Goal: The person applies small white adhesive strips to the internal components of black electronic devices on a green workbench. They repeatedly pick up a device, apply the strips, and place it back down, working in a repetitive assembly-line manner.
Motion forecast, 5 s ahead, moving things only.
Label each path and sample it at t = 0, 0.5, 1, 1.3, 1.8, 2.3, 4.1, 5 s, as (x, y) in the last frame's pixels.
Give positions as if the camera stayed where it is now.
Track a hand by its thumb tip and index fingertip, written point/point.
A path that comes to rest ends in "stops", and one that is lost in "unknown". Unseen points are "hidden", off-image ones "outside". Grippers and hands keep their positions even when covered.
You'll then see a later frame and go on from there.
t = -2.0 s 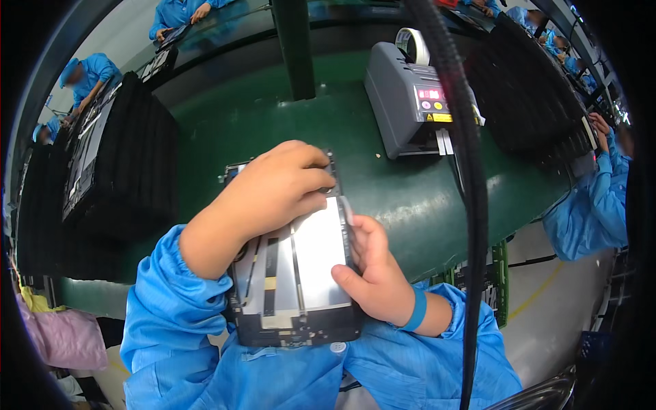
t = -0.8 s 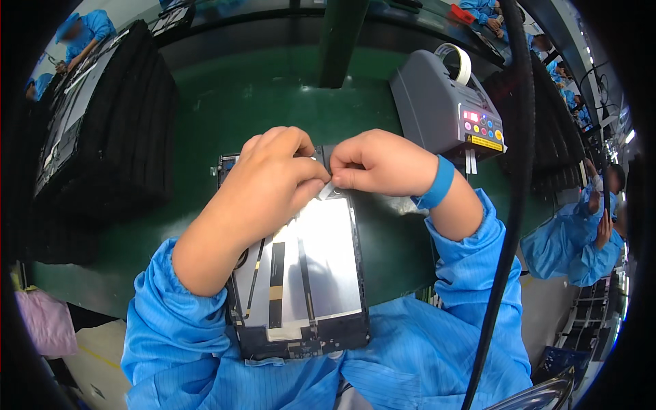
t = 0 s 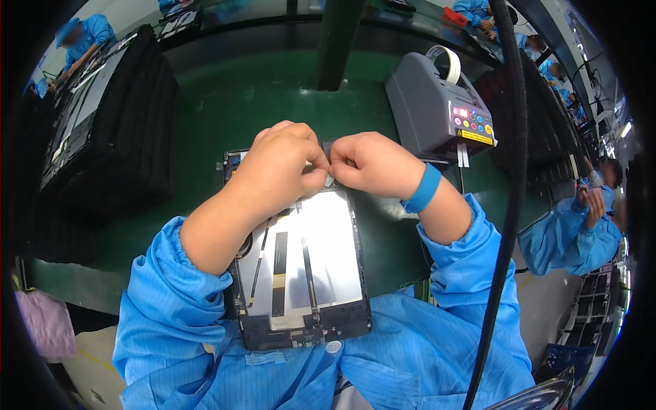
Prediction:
black tablet assembly with silver backing: (296, 247) (296, 247) (296, 247) (296, 247) (296, 247) (226, 236) (72, 105) (72, 105)
small white adhesive strip: (329, 180) (330, 174) (327, 179) (327, 182) (334, 172) (309, 90) hidden hidden
small white adhesive strip: hidden hidden hidden hidden (461, 157) hidden (456, 154) (297, 203)
small white adhesive strip: hidden hidden hidden hidden (467, 157) hidden (463, 154) (286, 182)
left hand: (317, 172)/(316, 168) (317, 168)/(315, 165) (315, 172)/(320, 170) (312, 175)/(321, 176) (282, 239)/(285, 177) (248, 387)/(123, 229) outside (244, 231)/(241, 209)
right hand: (335, 171)/(340, 172) (336, 169)/(344, 174) (333, 172)/(340, 171) (334, 173)/(339, 172) (363, 184)/(372, 189) (332, 329)/(352, 192) (456, 160)/(446, 172) (289, 229)/(295, 222)

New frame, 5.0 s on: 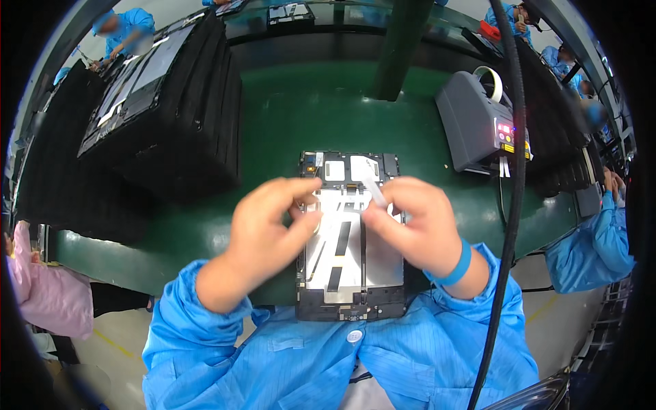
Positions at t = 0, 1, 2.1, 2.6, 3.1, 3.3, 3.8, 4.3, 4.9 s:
small white adhesive strip: (376, 196) (293, 166) (311, 144) (312, 157) (316, 175) (315, 172) (314, 173) (315, 167) (315, 167)
small white adhesive strip: (369, 176) (295, 155) (313, 123) (310, 134) (319, 146) (319, 145) (312, 142) (322, 152) (389, 246)
left hand: (320, 219)/(319, 199) (303, 211)/(299, 191) (302, 210)/(306, 180) (304, 211)/(305, 185) (304, 210)/(306, 183) (304, 209)/(307, 181) (302, 207)/(308, 179) (302, 205)/(313, 184) (381, 249)/(372, 245)
right hand: (366, 219)/(371, 213) (325, 185)/(314, 163) (322, 164)/(324, 149) (314, 168)/(317, 153) (320, 161)/(331, 165) (320, 162)/(331, 164) (331, 169)/(318, 157) (338, 183)/(331, 174) (391, 249)/(394, 235)

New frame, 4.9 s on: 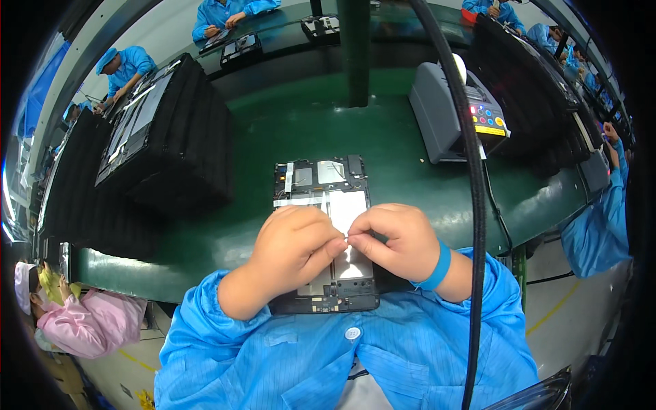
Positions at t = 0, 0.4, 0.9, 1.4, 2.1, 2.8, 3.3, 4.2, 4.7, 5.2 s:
black tablet assembly with silver backing: (324, 234) (324, 234) (324, 234) (324, 234) (324, 234) (328, 228) (270, 138) (133, 108) stops
small white adhesive strip: (346, 240) (380, 145) (347, 138) (352, 187) (355, 183) hidden hidden hidden hidden hidden
left hand: (343, 244)/(334, 241) (363, 200)/(365, 174) (336, 201)/(345, 184) (334, 194)/(341, 181) (345, 187)/(344, 177) (331, 305)/(302, 222) (259, 271)/(203, 146) (108, 166)/(96, 126) (356, 246)/(375, 214) (505, 216)/(504, 180)
right hand: (351, 243)/(354, 230) (383, 159)/(383, 157) (352, 177)/(355, 145) (359, 181)/(364, 179) (360, 182)/(380, 172) (372, 246)/(370, 193) (359, 128)/(356, 87) (162, 95)/(192, 74) (474, 176)/(475, 166) (536, 156)/(530, 154)

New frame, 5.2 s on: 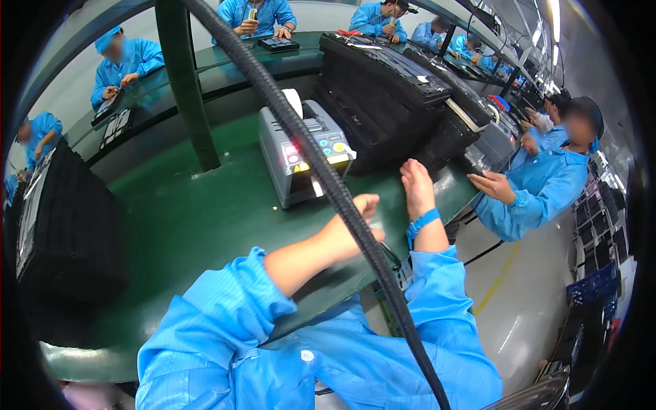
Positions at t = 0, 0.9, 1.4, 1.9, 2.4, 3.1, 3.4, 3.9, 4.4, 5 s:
stack of black tablet assemblies: (381, 90) (384, 90) (379, 88) (383, 75) (218, 249) (199, 282) (196, 273) (207, 278) (192, 274) (192, 274)
small white adhesive strip: (316, 188) (316, 188) (316, 188) (316, 188) (316, 188) (316, 188) (316, 188) (326, 185) (200, 317) (153, 295)
small white adhesive strip: (320, 187) (320, 187) (320, 187) (320, 187) (320, 187) (320, 187) (320, 187) (330, 183) (195, 310) (147, 278)
left hand: (380, 236)/(373, 199) (374, 107)/(347, 109) (348, 78)/(335, 90) (316, 82)/(318, 74) (204, 328)/(200, 303) (111, 271)/(131, 252) (109, 239)/(147, 209) (123, 263)/(138, 225) (173, 319)/(154, 282) (161, 306)/(150, 294)
right hand: (413, 160)/(408, 159) (449, 119)/(423, 125) (438, 95)/(410, 105) (456, 110)/(430, 100) (311, 292)/(295, 270) (257, 216)/(248, 206) (226, 184)/(207, 189) (336, 186)/(333, 197) (210, 318)/(221, 311) (161, 290)/(155, 282)

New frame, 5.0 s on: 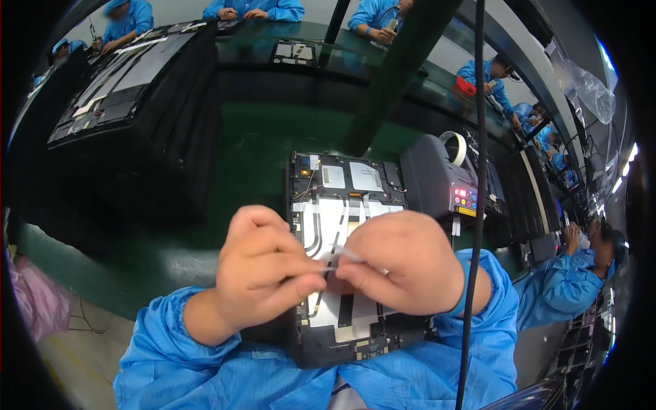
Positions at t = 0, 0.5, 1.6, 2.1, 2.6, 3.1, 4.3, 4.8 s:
small white adhesive strip: (326, 270) (290, 164) (301, 157) (308, 164) (310, 170) (311, 176) stops
small white adhesive strip: (351, 254) (303, 139) (306, 131) (312, 137) (309, 157) (310, 148) stops
left hand: (317, 281)/(313, 265) (299, 233)/(289, 200) (300, 234)/(296, 195) (302, 231)/(299, 195) (301, 232)/(297, 196) (301, 230)/(302, 194) (297, 223)/(307, 190) (293, 222)/(301, 190)
right hand: (346, 268)/(346, 258) (315, 184)/(310, 163) (315, 179)/(316, 162) (316, 178)/(317, 163) (309, 179)/(314, 176) (315, 165)/(325, 172) (314, 168)/(323, 172) (311, 169)/(324, 172)

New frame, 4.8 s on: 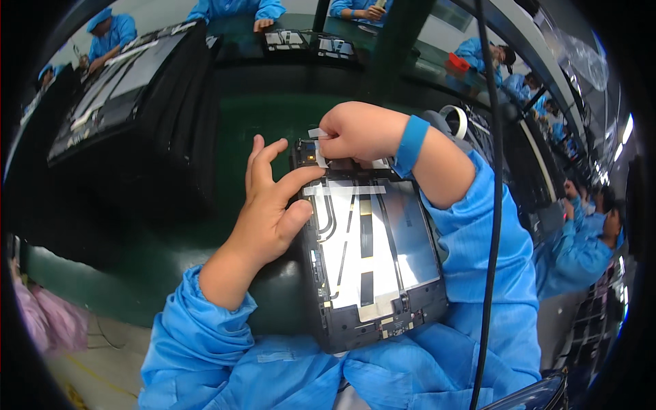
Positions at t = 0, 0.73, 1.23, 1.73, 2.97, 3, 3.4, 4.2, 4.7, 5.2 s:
small white adhesive strip: (318, 133) (325, 155) hidden hidden (434, 164) (432, 162) (411, 123) (390, 130) (399, 124) (392, 173)
left hand: (310, 206)/(314, 174) (311, 206)/(316, 172) (318, 213)/(311, 171) (315, 210)/(312, 170) (397, 184)/(406, 156) (392, 185)/(402, 157) (397, 198)/(408, 173) (369, 189)/(378, 166) (373, 186)/(383, 166) (383, 166)/(382, 163)
right hand: (322, 152)/(335, 154) (347, 158)/(317, 156) (352, 165)/(317, 162) (352, 165)/(317, 161) (445, 173)/(434, 173) (443, 173)/(432, 171) (412, 154)/(409, 133) (389, 162)/(377, 134) (402, 156)/(395, 134) (395, 165)/(400, 169)

